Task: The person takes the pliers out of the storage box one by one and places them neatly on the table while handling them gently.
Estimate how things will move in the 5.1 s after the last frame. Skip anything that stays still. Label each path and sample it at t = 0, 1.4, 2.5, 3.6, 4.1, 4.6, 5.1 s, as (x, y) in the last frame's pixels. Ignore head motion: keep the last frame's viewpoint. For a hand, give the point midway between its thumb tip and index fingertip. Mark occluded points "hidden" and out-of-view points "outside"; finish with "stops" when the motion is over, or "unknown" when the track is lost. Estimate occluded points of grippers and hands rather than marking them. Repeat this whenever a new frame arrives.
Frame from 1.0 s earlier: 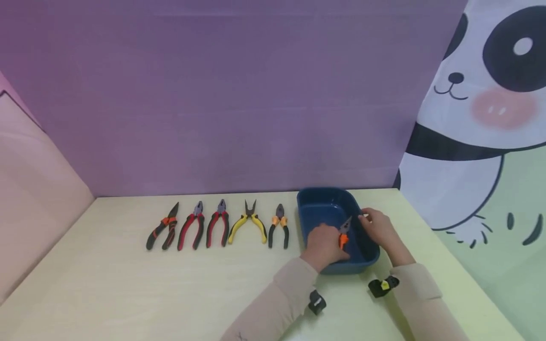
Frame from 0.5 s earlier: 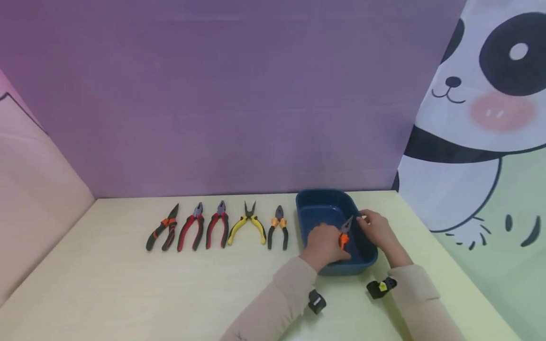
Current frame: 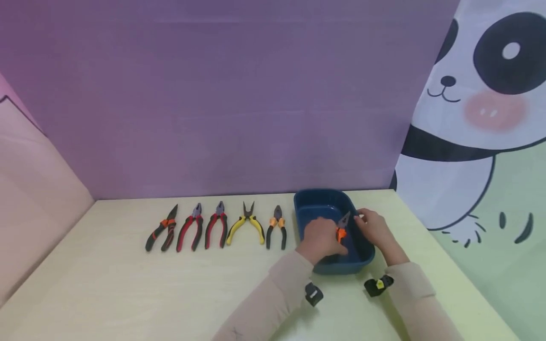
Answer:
orange and black needle-nose pliers: (341, 232) (297, 221) (236, 219) (183, 220) (164, 220) (149, 220) (143, 221)
left hand: (341, 247) (296, 237) (236, 230) (181, 232) (161, 234) (148, 234) (142, 232)

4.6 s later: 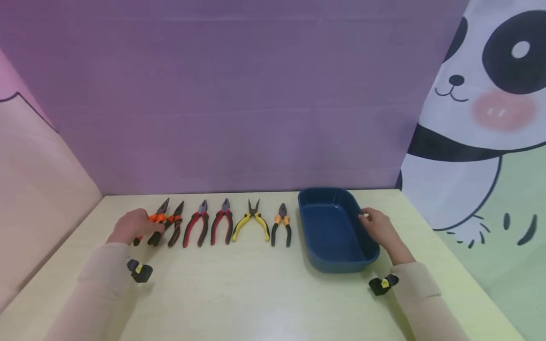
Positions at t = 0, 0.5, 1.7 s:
orange and black needle-nose pliers: (158, 217) (151, 218) (148, 222)

